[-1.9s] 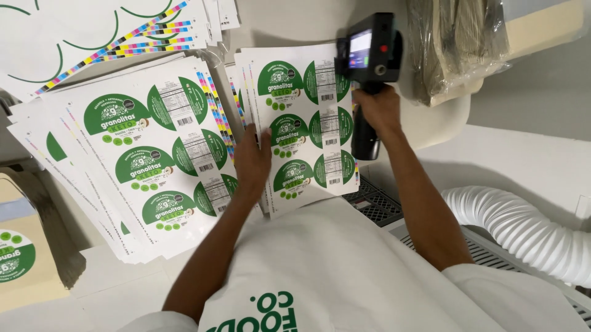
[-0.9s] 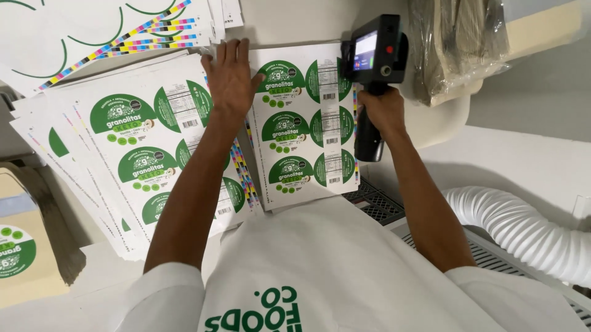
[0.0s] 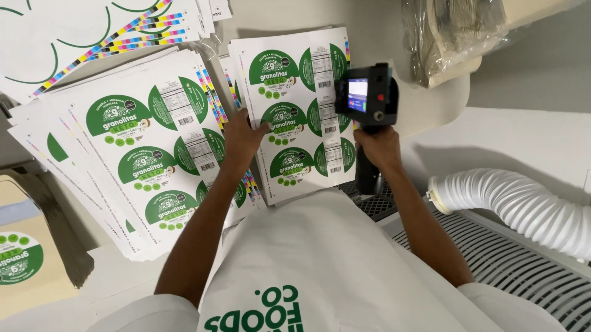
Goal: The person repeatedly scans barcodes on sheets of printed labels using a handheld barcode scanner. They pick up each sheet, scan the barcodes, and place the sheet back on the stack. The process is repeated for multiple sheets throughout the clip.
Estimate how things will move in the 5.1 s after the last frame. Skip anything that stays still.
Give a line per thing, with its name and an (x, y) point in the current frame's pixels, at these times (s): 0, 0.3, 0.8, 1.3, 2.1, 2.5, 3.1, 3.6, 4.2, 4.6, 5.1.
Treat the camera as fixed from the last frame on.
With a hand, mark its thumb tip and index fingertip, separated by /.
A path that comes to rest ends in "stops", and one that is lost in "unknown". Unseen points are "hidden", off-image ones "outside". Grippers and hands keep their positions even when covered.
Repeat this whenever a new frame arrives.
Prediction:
black handheld scanner: (369, 109) (348, 151) (377, 158) (355, 161) (327, 157) (379, 149) (347, 157) (345, 109) (368, 77) (320, 48) (375, 42)
sheet of green labels: (299, 116) (298, 117) (299, 125) (238, 134) (161, 161) (161, 161) hidden hidden hidden hidden hidden
sheet of green labels: hidden hidden hidden (319, 111) (289, 122) (289, 119) (166, 148) stops
sheet of green labels: hidden hidden hidden hidden hidden hidden (299, 118) (299, 118) (299, 114) (296, 114) (248, 113)
left hand: (270, 123)/(259, 121) (268, 125)/(259, 123) (266, 140)/(265, 146) (210, 154)/(206, 154) (268, 133)/(251, 129) (253, 138)/(247, 136) (151, 158)/(109, 164) (258, 71)/(237, 41) (257, 82)/(237, 69) (255, 85)/(239, 74) (202, 133)/(195, 135)
right hand: (355, 137)/(361, 148) (336, 176)/(344, 185) (362, 178)/(364, 186) (343, 184)/(347, 195) (322, 180)/(330, 190) (360, 173)/(365, 185) (341, 182)/(344, 172) (338, 144)/(338, 143) (358, 113)/(359, 112) (313, 84)/(319, 92) (355, 80)/(358, 86)

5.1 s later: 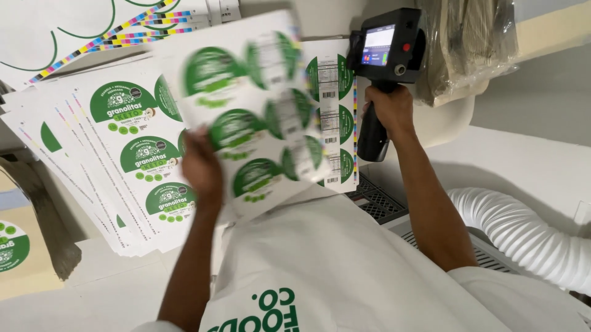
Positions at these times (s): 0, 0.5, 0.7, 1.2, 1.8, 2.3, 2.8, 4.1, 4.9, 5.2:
black handheld scanner: (386, 61) (330, 61) (356, 61) (367, 86) (331, 57) (380, 86) (338, 119) (380, 174) (356, 173) (367, 146)
sheet of green labels: (251, 120) (160, 152) (160, 152) (160, 152) (160, 152) (160, 152) (160, 152) (160, 152) hidden hidden
sheet of green labels: (329, 122) (329, 122) (329, 122) (329, 122) (329, 122) (299, 121) (299, 123) (302, 133) (154, 152) (154, 152)
left hand: (203, 136)/(196, 136) (172, 110)/(141, 101) (254, 77)/(235, 48) (259, 65)/(244, 40) (258, 65)/(244, 42) (264, 92)/(242, 70) (264, 102)/(251, 87) (271, 146)/(264, 140) (139, 164)/(105, 167) (239, 96)/(229, 80)
right hand: (362, 97)/(364, 103) (320, 100)/(325, 98) (341, 99)/(344, 95) (352, 122)/(349, 125) (320, 98)/(324, 99) (353, 120)/(364, 126) (325, 147)/(330, 158) (362, 193)/(364, 201) (349, 199)/(349, 196) (355, 177)/(355, 174)

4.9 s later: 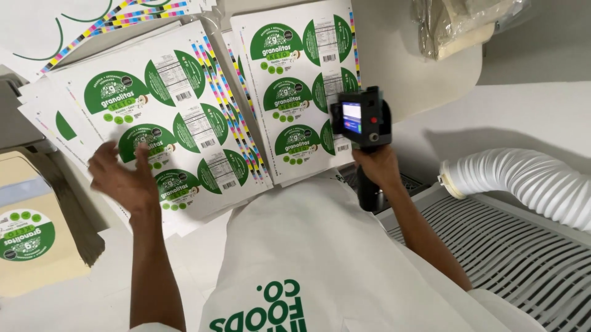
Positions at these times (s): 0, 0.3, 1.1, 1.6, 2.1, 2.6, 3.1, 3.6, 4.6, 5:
black handheld scanner: (363, 131) (370, 97) (373, 51) (325, 16) (380, 5) (319, 13) (374, 23) (331, 80) (341, 132) (387, 128)
sheet of green labels: (301, 92) (301, 92) (302, 89) (299, 92) (280, 90) (164, 134) stops
left hand: (146, 140)/(115, 144) (236, 62)/(224, 46) (261, 54)/(237, 37) (258, 57)/(238, 41) (222, 95)/(229, 98) (116, 125)/(75, 128) (253, 38)/(233, 7) (246, 34)/(233, 1) (271, 97)/(261, 96) (262, 104)/(261, 104)
right hand: (358, 158)/(358, 157) (362, 131)/(361, 130) (362, 84)/(366, 86) (318, 56)/(324, 63) (358, 47)/(364, 55) (314, 55)/(319, 55) (361, 63)/(360, 67) (328, 108)/(330, 113) (337, 156)/(341, 165) (368, 151)/(376, 160)

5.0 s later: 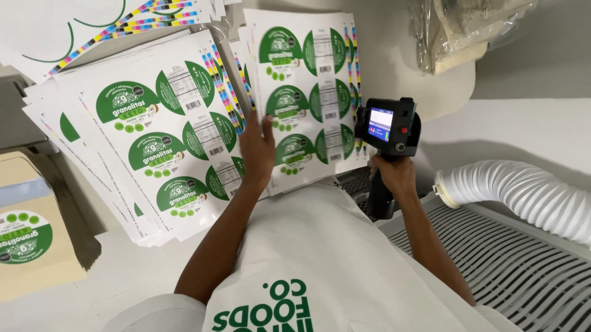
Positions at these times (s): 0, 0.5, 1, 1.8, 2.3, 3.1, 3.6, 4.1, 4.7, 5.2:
black handheld scanner: (390, 138) (346, 142) (372, 105) (375, 57) (340, 31) (360, 25) (386, 29) (337, 32) (391, 46) (344, 91)
sheet of green labels: (303, 100) (176, 136) (170, 134) (170, 134) (170, 134) (170, 134) hidden hidden hidden hidden
sheet of green labels: hidden (306, 98) (306, 98) (306, 94) (304, 97) (199, 132) (177, 139) stops
left hand: (271, 112)/(269, 112) (135, 153)/(107, 161) (261, 61)/(245, 37) (270, 68)/(251, 56) (271, 71)/(254, 62) (150, 152)/(154, 163) (161, 121)/(118, 116) (266, 52)/(249, 28) (282, 111)/(265, 100) (279, 105)/(272, 109)
right hand: (371, 160)/(378, 168) (344, 168)/(342, 170) (362, 137)/(360, 141) (353, 90)/(363, 99) (327, 65)/(333, 71) (347, 62)/(353, 69) (368, 71)/(370, 71) (331, 69)/(331, 71) (371, 79)/(374, 85) (337, 119)/(345, 131)

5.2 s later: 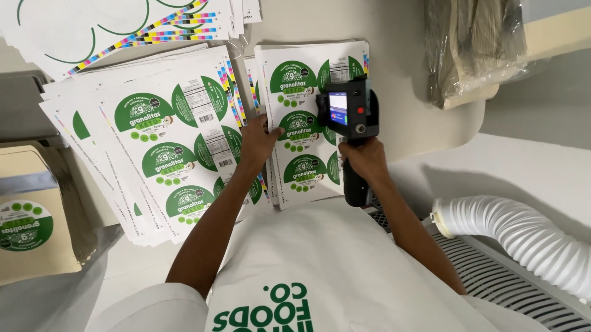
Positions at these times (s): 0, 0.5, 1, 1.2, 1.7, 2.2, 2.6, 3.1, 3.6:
black handheld scanner: (349, 122) (389, 127) (351, 167) (360, 166) (384, 162) (345, 169) (385, 150) (348, 118) (372, 74)
sheet of green labels: (314, 124) (315, 126) (314, 126) (315, 126) (253, 119) (174, 139) stops
sheet of green labels: hidden hidden hidden hidden (319, 131) (319, 131) (319, 131) (319, 131) (311, 120)
left hand: (284, 127)/(277, 129) (292, 141)/(269, 128) (289, 140)/(276, 132) (289, 141)/(281, 137) (210, 147)/(196, 144) (157, 140)/(119, 139) (278, 81)/(265, 48) (280, 73)/(265, 41) (281, 96)/(264, 83)
right hand: (339, 148)/(346, 160) (369, 152)/(377, 159) (344, 192)/(351, 202) (349, 188)/(355, 197) (368, 183)/(368, 195) (340, 195)/(340, 199) (370, 175)/(368, 177) (341, 148)/(341, 150) (359, 107)/(359, 110)

